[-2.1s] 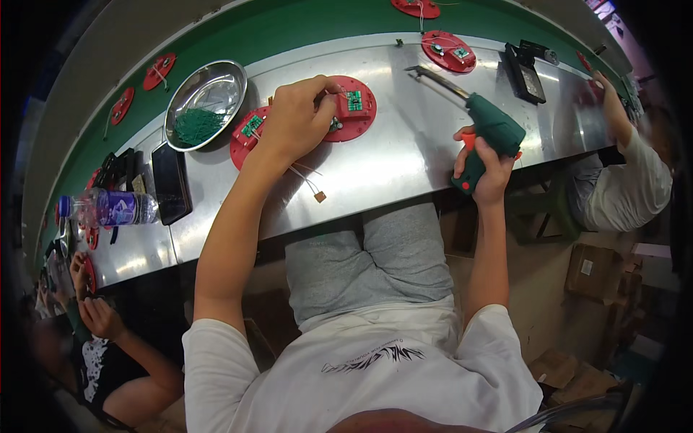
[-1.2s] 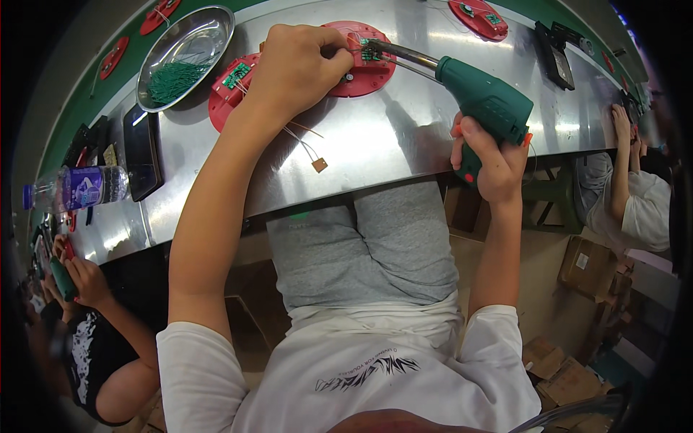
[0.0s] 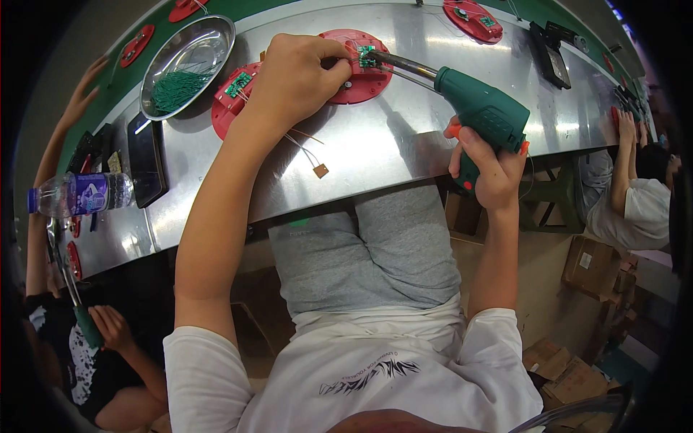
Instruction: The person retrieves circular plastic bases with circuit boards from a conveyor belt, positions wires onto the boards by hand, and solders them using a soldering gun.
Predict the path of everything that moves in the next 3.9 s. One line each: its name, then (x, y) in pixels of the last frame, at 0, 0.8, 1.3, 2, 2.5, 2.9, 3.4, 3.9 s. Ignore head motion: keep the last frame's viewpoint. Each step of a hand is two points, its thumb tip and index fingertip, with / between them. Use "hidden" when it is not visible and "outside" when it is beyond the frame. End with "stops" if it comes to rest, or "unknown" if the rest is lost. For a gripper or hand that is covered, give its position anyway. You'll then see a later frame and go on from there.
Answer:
green soldering gun: (483, 108) (523, 107) (531, 111) (520, 108) (531, 112) (510, 104) (514, 106) (513, 93)
red round base with circuit board: (354, 66) (357, 67) (350, 67) (368, 97) outside stops
red round base with circuit board: (187, 8) (187, 8) (187, 8) (187, 8) outside outside outside (353, 68)
left hand: (342, 62)/(343, 50) (344, 61)/(347, 55) (341, 69)/(345, 61) (349, 109)/(364, 77) outside outside outside (309, 80)/(324, 49)
right hand: (463, 132)/(455, 110) (507, 120)/(491, 97) (516, 118)/(501, 107) (508, 103)/(487, 103) (516, 108)/(503, 105) (499, 100)/(482, 106) (499, 100)/(482, 108) (495, 90)/(479, 99)

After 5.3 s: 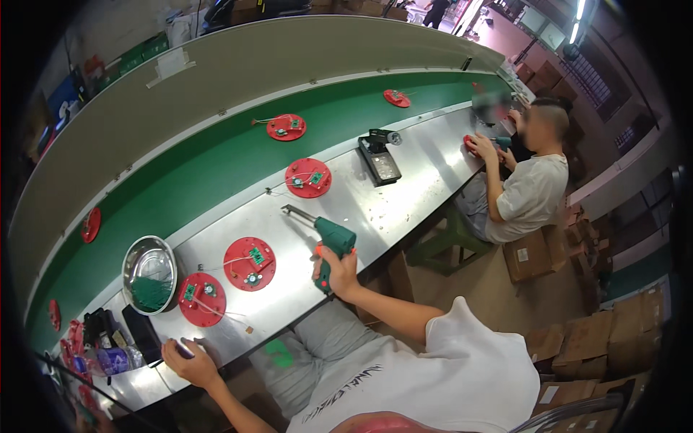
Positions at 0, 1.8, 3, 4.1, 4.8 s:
green soldering gun: (336, 236) (333, 237) (325, 260) (333, 257) (327, 259)
left hand: (182, 343)/(173, 341) (137, 277)/(132, 266) (250, 265)/(248, 263) stops
right hand: (322, 248)/(319, 246) (322, 247)/(317, 250) (320, 278)/(312, 268) (326, 274)/(317, 260) (321, 277)/(313, 267)

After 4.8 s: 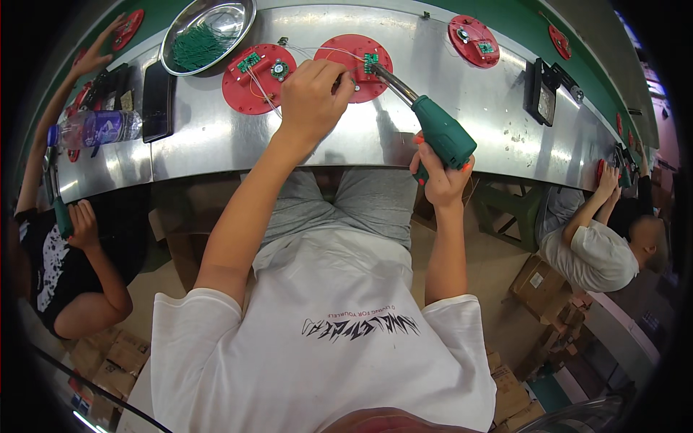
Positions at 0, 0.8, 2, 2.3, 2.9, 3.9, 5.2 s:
green soldering gun: (444, 132) (463, 131) (446, 131) (447, 127) (487, 125) (507, 131) (504, 118)
right hand: (422, 145)/(421, 128) (440, 145)/(439, 125) (424, 146)/(423, 129) (426, 142)/(423, 124) (471, 132)/(461, 119) (493, 124)/(478, 118) (487, 109)/(474, 108)

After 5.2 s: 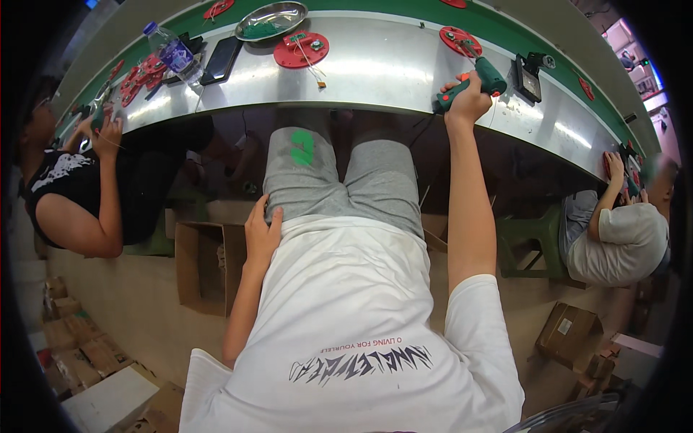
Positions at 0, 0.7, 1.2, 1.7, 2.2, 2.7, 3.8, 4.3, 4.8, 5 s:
green soldering gun: (488, 77) (499, 99) (523, 114) (520, 111) (536, 104) (536, 103) (535, 99) (532, 96) (495, 81) (460, 82)
red round base with circuit board: hidden outside (474, 4) (473, 10) (363, 30) (360, 72) (362, 77) (368, 53) (363, 33) (364, 39)
left hand: (277, 208)/(267, 196) (323, 117)/(326, 104) (474, 13)/(469, 0) (458, 15)/(461, 10) (334, 63)/(345, 44) (357, 87)/(361, 76) (375, 78)/(372, 73) (369, 61)/(372, 54) (354, 53)/(354, 44) (356, 57)/(358, 49)
right hand: (473, 72)/(465, 76) (484, 92)/(480, 86) (506, 107)/(498, 110) (506, 102)/(501, 102) (519, 97)/(516, 97) (522, 97)/(518, 97) (520, 91)/(517, 94) (516, 91)/(514, 92) (475, 87)/(472, 85) (437, 91)/(437, 87)

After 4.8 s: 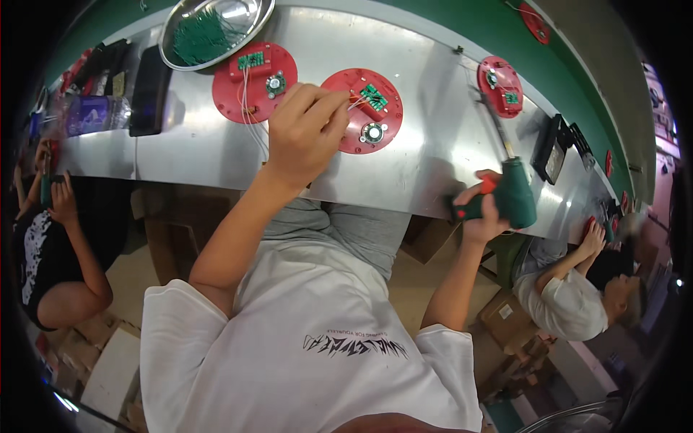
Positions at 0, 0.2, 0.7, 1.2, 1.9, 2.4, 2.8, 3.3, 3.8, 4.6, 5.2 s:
green soldering gun: (515, 193) (474, 194) (469, 196) (473, 184) (510, 166) (513, 169) (512, 168) (498, 168) (456, 182) (463, 171) (453, 174)
red round base with circuit board: (362, 110) (362, 109) (362, 109) (360, 109) (356, 108) (350, 103) (344, 99) stops
left hand: (342, 106)/(345, 95) (344, 105)/(349, 98) (345, 106)/(348, 100) (345, 106)/(348, 103) (340, 106)/(340, 104) (330, 90)/(345, 74) (233, 34)/(227, 33) (237, 8)/outside (339, 106)/(337, 101) stops
right hand: (488, 194)/(488, 173) (440, 198)/(443, 176) (429, 204)/(434, 186) (438, 200)/(439, 177) (499, 179)/(478, 156) (501, 176)/(484, 157) (502, 175)/(485, 156) (479, 178)/(470, 151) (428, 193)/(428, 171) (433, 184)/(433, 159) (429, 187)/(427, 167)

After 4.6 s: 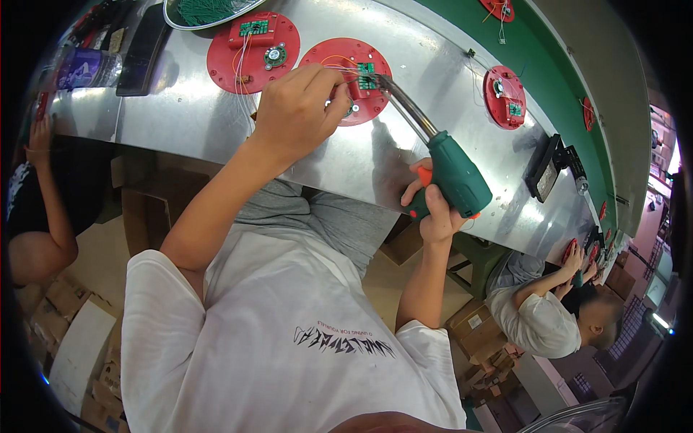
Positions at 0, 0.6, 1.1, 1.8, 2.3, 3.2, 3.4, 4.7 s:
green soldering gun: (458, 174) (447, 175) (448, 175) (468, 179) (489, 174) (528, 219) (519, 234) (520, 238)
red round base with circuit board: (344, 81) (344, 81) (344, 81) (344, 81) (349, 81) (371, 95) (403, 115) (568, 59)
red round base with circuit board: (497, 8) (497, 8) (497, 8) (497, 8) (497, 8) (497, 8) (497, 8) (549, 94)
left hand: (340, 87)/(338, 82) (342, 88)/(340, 81) (341, 88)/(339, 83) (341, 87)/(339, 82) (344, 88)/(339, 87) (364, 83)/(354, 52) (417, 99)/(401, 55) (536, 76)/(529, 67)
right hand: (425, 183)/(429, 157) (419, 185)/(420, 164) (420, 185)/(422, 165) (435, 188)/(443, 157) (472, 182)/(459, 159) (516, 217)/(510, 198) (512, 226)/(509, 211) (515, 229)/(512, 214)

